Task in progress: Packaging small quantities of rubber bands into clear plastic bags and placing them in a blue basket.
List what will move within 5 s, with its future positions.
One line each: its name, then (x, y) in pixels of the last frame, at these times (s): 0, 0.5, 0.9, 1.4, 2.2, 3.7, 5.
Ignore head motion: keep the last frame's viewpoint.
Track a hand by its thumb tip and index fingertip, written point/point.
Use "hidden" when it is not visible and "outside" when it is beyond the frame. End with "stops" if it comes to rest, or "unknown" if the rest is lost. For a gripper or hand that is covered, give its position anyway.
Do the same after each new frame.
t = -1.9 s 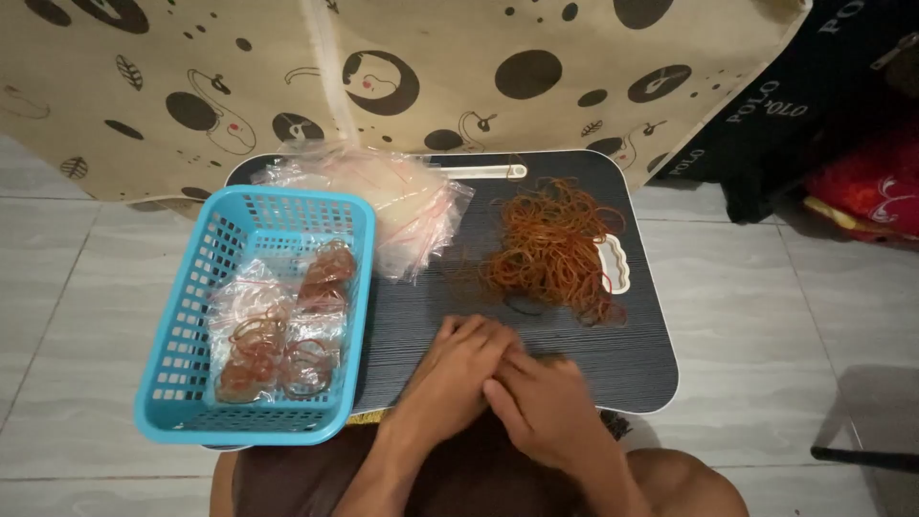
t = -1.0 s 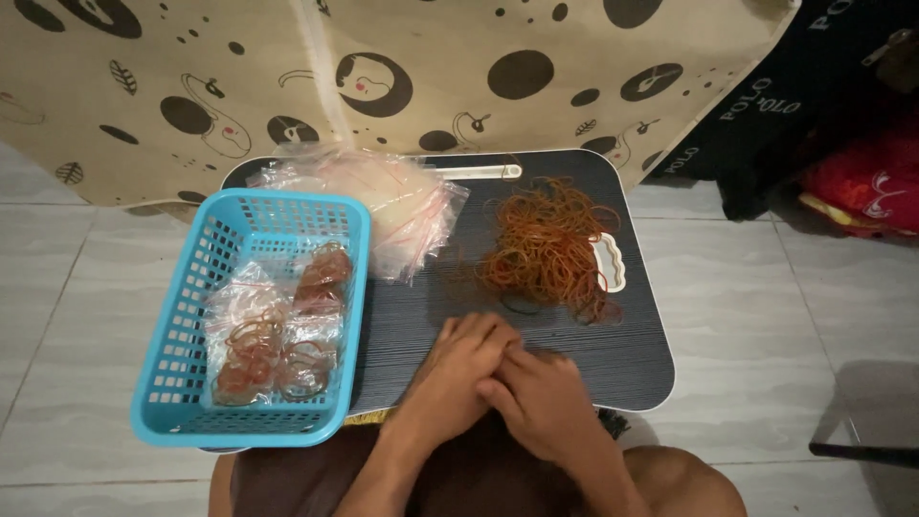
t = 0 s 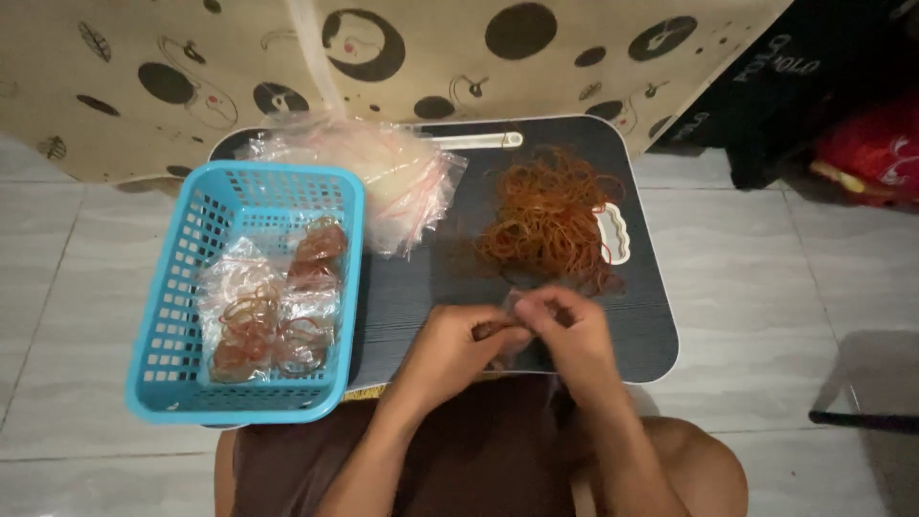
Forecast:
small clear zip bag: (511, 325) (522, 316) (520, 301) (501, 312) (505, 333) (492, 322) (508, 341)
left hand: (520, 333)/(518, 333) (511, 314)/(513, 323) (495, 299)/(492, 267) (507, 330)/(508, 288) (501, 344)/(515, 306) (526, 330)/(504, 316) (503, 350)/(510, 325)
right hand: (514, 300)/(517, 299) (555, 282)/(549, 289) (556, 285)/(548, 288) (516, 305)/(512, 307) (520, 322)/(527, 339) (570, 295)/(587, 296) (517, 344)/(517, 346)

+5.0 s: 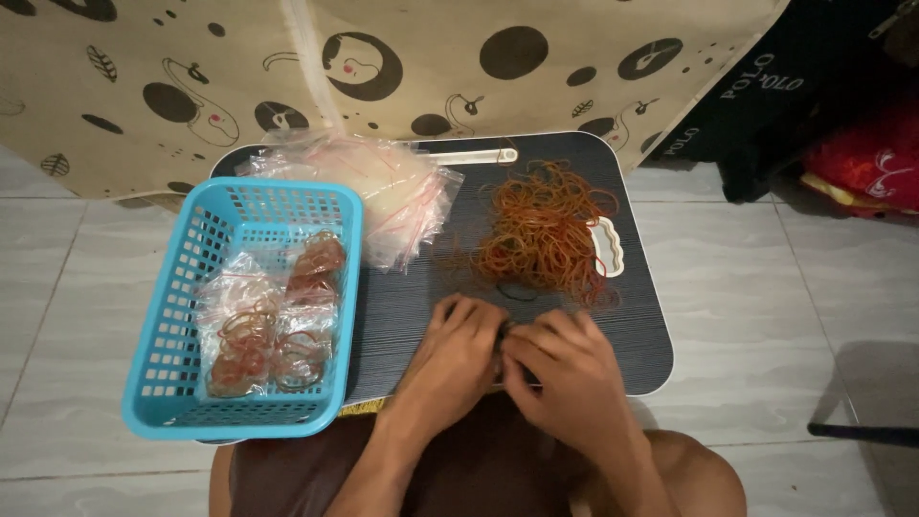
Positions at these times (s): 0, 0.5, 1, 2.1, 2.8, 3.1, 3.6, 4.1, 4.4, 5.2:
small clear zip bag: (501, 349) (499, 349) (497, 348) hidden (497, 326) (507, 334) stops
left hand: (496, 358)/(503, 333) (487, 369)/(508, 336) (484, 368)/(512, 339) (495, 370)/(516, 338) (511, 361)/(505, 307) (501, 327)/(504, 331) (499, 328)/(500, 333) (499, 334)/(502, 331) (505, 329)/(507, 335) (501, 328)/(499, 330)
right hand: (509, 352)/(509, 354) (497, 366)/(498, 357) (487, 380)/(489, 369) (481, 376)/(491, 362) (513, 345)/(518, 345) (512, 337)/(520, 333) (507, 339)/(517, 329) (508, 338)/(511, 323) (516, 334)/(518, 336) (513, 332)/(514, 336)

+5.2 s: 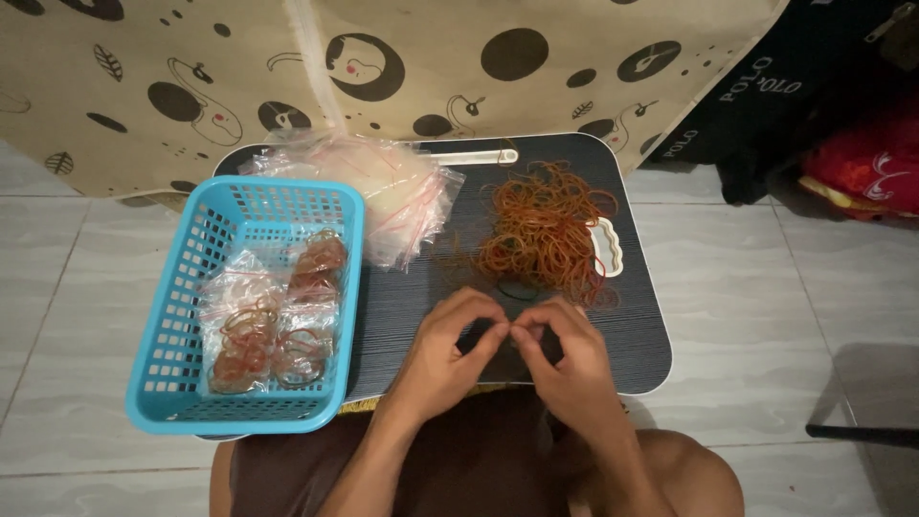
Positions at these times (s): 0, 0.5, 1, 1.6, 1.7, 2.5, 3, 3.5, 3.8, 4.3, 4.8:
small clear zip bag: (508, 336) (510, 337) (513, 337) (515, 338) (512, 336) (514, 330) (511, 329) (500, 331) (506, 333) (289, 278) (282, 256)
left hand: (504, 325)/(503, 327) (503, 327)/(503, 330) (506, 327)/(502, 320) (509, 328)/(505, 329) (504, 325)/(504, 326) (504, 322)/(503, 326) (502, 321)/(506, 325) (496, 315)/(495, 337) (492, 318)/(498, 313) (220, 258)/(224, 251) (265, 214)/(234, 197)
right hand: (516, 329)/(517, 333) (519, 330)/(521, 337) (520, 330)/(523, 336) (530, 329)/(532, 332) (528, 328)/(527, 329) (530, 324)/(533, 330) (523, 324)/(525, 330) (516, 316)/(506, 329) (524, 320)/(518, 332) (393, 420)/(403, 417) (395, 471)/(419, 433)

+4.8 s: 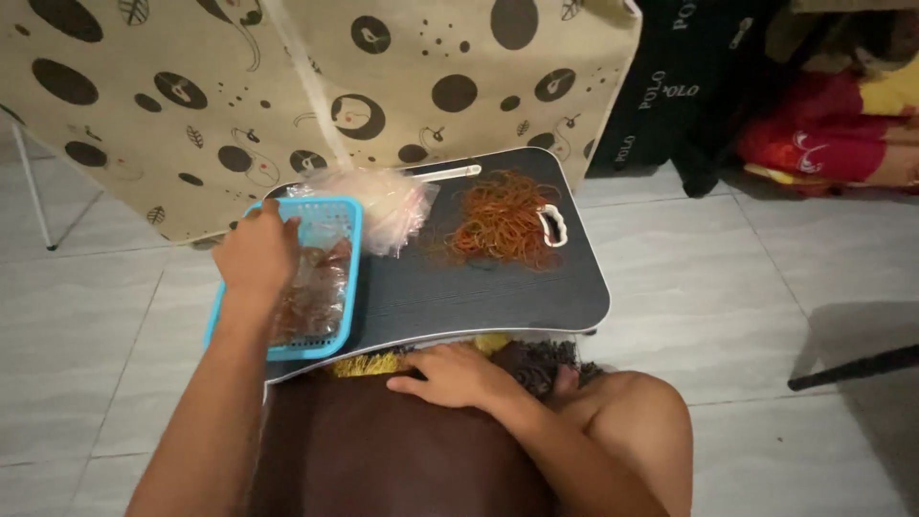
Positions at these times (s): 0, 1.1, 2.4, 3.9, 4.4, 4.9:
small clear zip bag: hidden hidden hidden (436, 257) (453, 260) (454, 265)
left hand: (294, 222)/(274, 213) (420, 355)/(429, 365) (420, 258)/(433, 266) (449, 267)/(449, 266) (442, 270)/(435, 266) (460, 279)/(455, 272)
right hand: (386, 380)/(410, 372) (351, 471)/(370, 431) (455, 254)/(459, 244) (455, 262)/(454, 242) (481, 270)/(482, 271) (458, 288)/(461, 284)

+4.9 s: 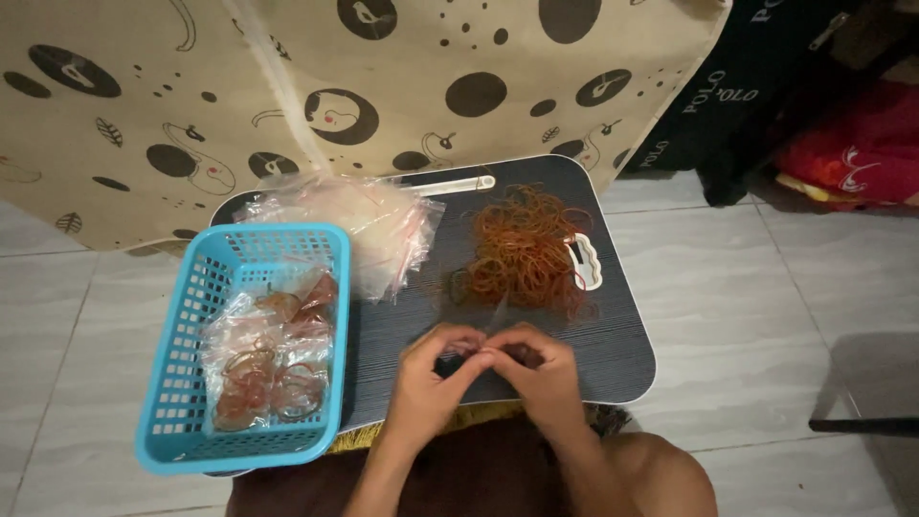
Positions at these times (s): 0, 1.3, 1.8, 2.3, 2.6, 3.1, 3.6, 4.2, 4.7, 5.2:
small clear zip bag: (481, 327) (476, 326) (492, 364) (470, 366) stops
small bunch of orange rubber bands: hidden hidden hidden hidden hidden hidden hidden (529, 306) (533, 322) (532, 325)
left hand: (492, 353)/(485, 342) (461, 344)/(460, 323) (500, 385)/(504, 319) (479, 372)/(486, 345) (487, 359)/(477, 349) (487, 359)/(476, 357) stops
right hand: (484, 354)/(488, 349) (500, 349)/(496, 340) (516, 349)/(509, 344) (485, 354)/(490, 353) (486, 353)/(490, 354) (507, 330)/(510, 321) (501, 319)/(507, 293) (514, 316)/(523, 298) (524, 329)/(525, 328) (532, 321)/(533, 321)

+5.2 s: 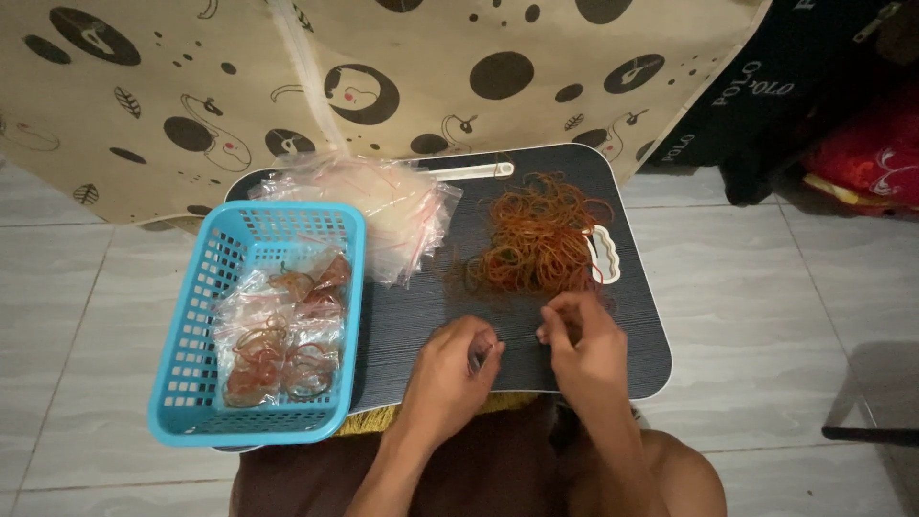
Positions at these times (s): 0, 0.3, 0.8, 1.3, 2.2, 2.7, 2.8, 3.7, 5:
small bunch of orange rubber bands: (547, 316) (523, 322) (487, 356) hidden hidden hidden hidden hidden hidden
left hand: (498, 347)/(492, 349) (497, 347)/(491, 345) (491, 355)/(490, 344) (479, 368)/(494, 355) (478, 389)/(503, 371) (474, 364)/(490, 347) (476, 376)/(494, 356) (500, 349)/(488, 348) (501, 349)/(490, 349)
right hand: (547, 312)/(548, 313) (531, 325)/(522, 316) (494, 350)/(494, 351) (494, 359)/(486, 359) (507, 401)/(505, 405) (522, 385)/(480, 355) (511, 389)/(488, 383) (528, 327)/(531, 312) (516, 321)/(530, 327)

